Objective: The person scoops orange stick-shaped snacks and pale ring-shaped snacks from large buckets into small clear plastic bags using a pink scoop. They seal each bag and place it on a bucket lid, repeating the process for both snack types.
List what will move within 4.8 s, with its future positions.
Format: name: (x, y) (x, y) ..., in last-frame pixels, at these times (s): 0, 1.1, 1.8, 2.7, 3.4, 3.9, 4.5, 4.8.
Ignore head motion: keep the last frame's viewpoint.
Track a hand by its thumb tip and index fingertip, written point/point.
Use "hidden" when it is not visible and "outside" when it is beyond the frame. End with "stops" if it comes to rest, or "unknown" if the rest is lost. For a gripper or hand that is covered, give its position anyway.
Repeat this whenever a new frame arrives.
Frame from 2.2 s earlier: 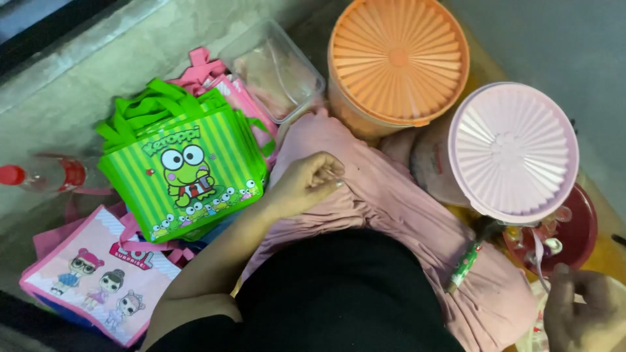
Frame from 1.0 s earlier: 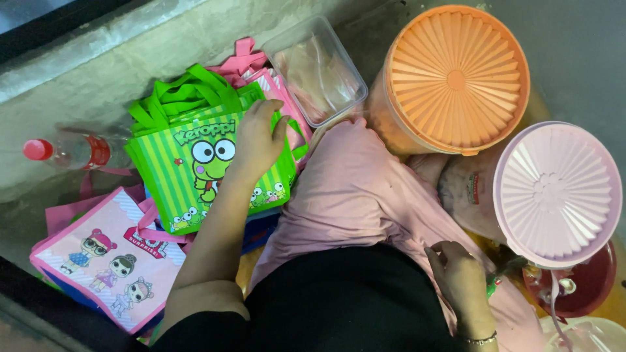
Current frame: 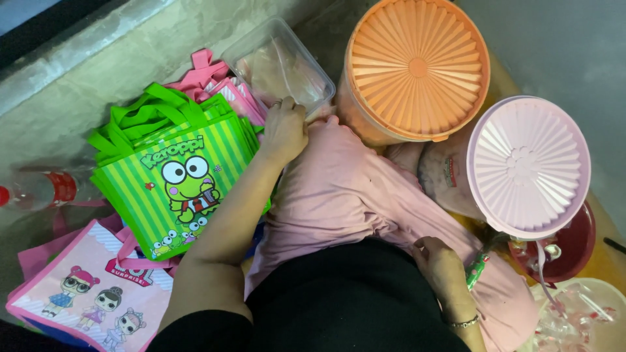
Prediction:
small clear zip bag for snacks: hidden hidden hidden (317, 123) (308, 117) (270, 105) (332, 183) (361, 206)
empty clear plastic bag: hidden hidden hidden hidden hidden (266, 133) (280, 189) (325, 217)
left hand: (301, 126)/(299, 116) (305, 124)/(302, 121) (304, 126)/(302, 122) (315, 128)/(307, 121) (313, 134)/(303, 118) (251, 105)/(246, 93) (311, 177)/(303, 147) (374, 204)/(376, 175)
right hand: (412, 249)/(416, 249) (406, 249)/(408, 245) (407, 248)/(408, 245) (404, 246)/(406, 244) (324, 154)/(313, 125) (318, 144)/(308, 130) (388, 180)/(368, 175) (377, 199)/(389, 170)

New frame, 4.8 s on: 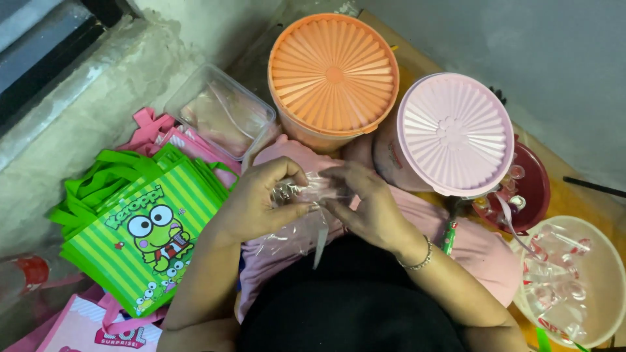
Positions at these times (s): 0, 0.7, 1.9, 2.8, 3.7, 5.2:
orange ribbed bucket lid: (334, 74) (334, 74) (334, 74) (334, 74) (332, 74) (461, 132)
small clear zip bag for snacks: (303, 210) (303, 211) (351, 203) (312, 203) (297, 200) (296, 195)
empty clear plastic bag: (279, 230) hidden (228, 173) stops
left hand: (312, 205)/(307, 179) (304, 189)/(307, 181) (321, 203)/(323, 210) (325, 222)/(327, 182) (312, 217)/(311, 182) (314, 202)/(310, 167)
right hand: (319, 200)/(321, 173) (345, 174)/(344, 155) (379, 203)/(379, 203) (354, 156)/(357, 135) (358, 129)/(353, 130) (454, 225)/(460, 230)

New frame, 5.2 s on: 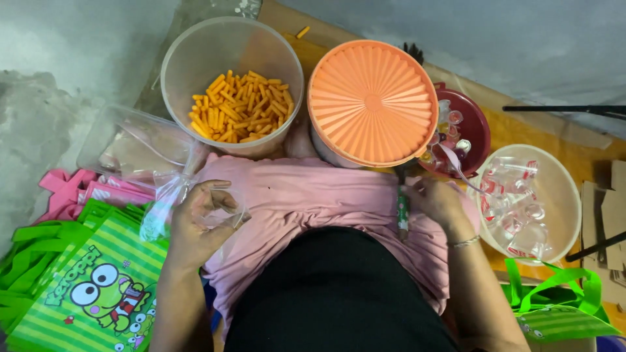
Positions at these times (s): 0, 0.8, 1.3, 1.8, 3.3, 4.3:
pink plastic scoop: (455, 164) (452, 152) (482, 78) (281, 61) (248, 100) outside
small clear zip bag for snacks: (221, 215) (219, 216) (193, 180) (165, 97) (149, 91) (224, 57)
left hand: (243, 216)/(227, 182) (244, 218)/(228, 186) (221, 174)/(197, 156) (163, 82)/(124, 76) (141, 68)/(89, 62) (240, 63)/(201, 30)
right hand: (402, 190)/(411, 191) (450, 161)/(457, 162) (483, 99)/(479, 85) (262, 68)/(263, 70) (249, 98)/(243, 99) outside

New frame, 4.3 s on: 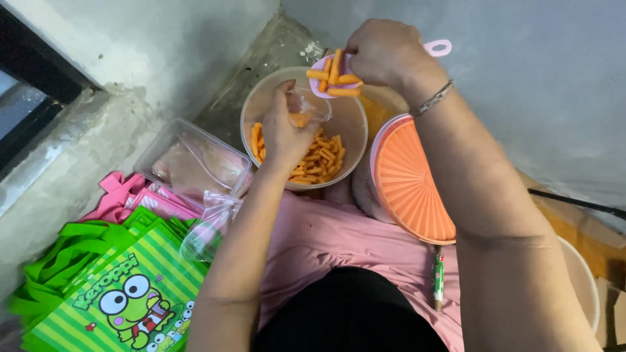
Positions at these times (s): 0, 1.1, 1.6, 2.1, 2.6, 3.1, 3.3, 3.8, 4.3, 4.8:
pink plastic scoop: (354, 70) (320, 112) (319, 129) (299, 139) (299, 133) (318, 115) (342, 102) (334, 87) (326, 86) (330, 77)
small clear zip bag for snacks: (307, 110) (259, 122) (255, 126) (257, 129) (223, 127) (246, 115) (276, 112) (306, 112) (303, 117) (291, 116)
left hand: (319, 117)/(294, 83) (279, 121)/(245, 104) (274, 122)/(237, 108) (261, 116)/(220, 106) (217, 114)/(162, 107) (262, 110)/(217, 87) (297, 115)/(260, 86) (321, 124)/(287, 85) (316, 127)/(287, 96) (311, 115)/(277, 93)
right hand: (364, 60)/(354, 66) (295, 112)/(299, 116) (293, 137)/(297, 140) (299, 148)/(299, 144) (309, 123)/(303, 122) (338, 101)/(333, 111) (361, 92)/(352, 105) (345, 83)/(327, 83) (333, 89)/(327, 91) (339, 82)/(335, 69)

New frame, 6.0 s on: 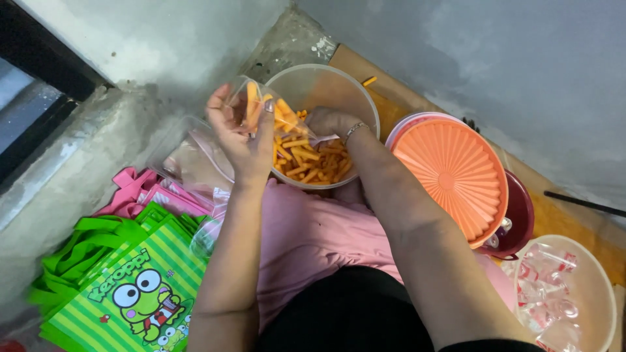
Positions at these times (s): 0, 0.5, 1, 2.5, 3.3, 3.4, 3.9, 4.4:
pink plastic scoop: (321, 140) (317, 111) (363, 72) (335, 135) (383, 156) (390, 161) (385, 189) (397, 176)
small clear zip bag for snacks: (267, 112) (240, 113) (311, 109) (329, 106) (347, 165) (350, 172) (351, 207) (355, 216)
left hand: (269, 104)/(224, 87) (249, 106)/(189, 83) (329, 115)/(299, 84) (353, 144)/(313, 101) (348, 188)/(344, 164) (353, 186)/(351, 170) (353, 214)/(355, 196) (358, 216)/(368, 192)
right hand: (313, 134)/(311, 136) (327, 105)/(321, 108) (381, 61)/(368, 74) (343, 136)/(327, 128) (374, 158)/(371, 152) (376, 163)/(372, 164) (392, 191)/(377, 181) (377, 194)/(389, 140)

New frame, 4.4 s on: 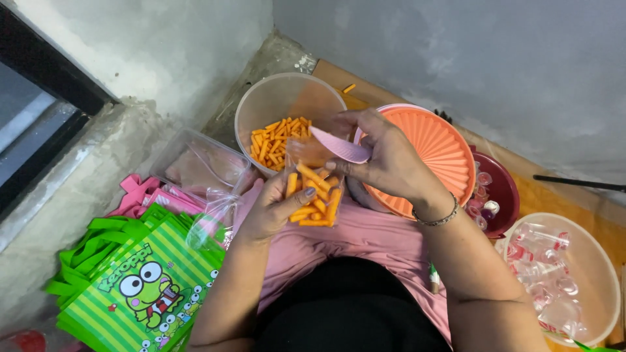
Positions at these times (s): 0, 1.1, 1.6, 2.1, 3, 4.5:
pink plastic scoop: (344, 148) (356, 137) (398, 135) (456, 140) (482, 139) (482, 139)
small clear zip bag for snacks: (314, 186) (320, 191) (320, 188) (374, 177) (415, 172) (406, 174)
left hand: (316, 185)/(325, 166) (314, 171)/(311, 171) (309, 165)/(308, 170) (367, 145)/(368, 153) (417, 146)/(416, 141) (400, 155)/(405, 152)
right hand: (329, 164)/(335, 118) (334, 154)/(340, 152) (391, 153)/(407, 128) (442, 162)/(456, 146) (447, 155)/(450, 153) (420, 169)/(429, 145)

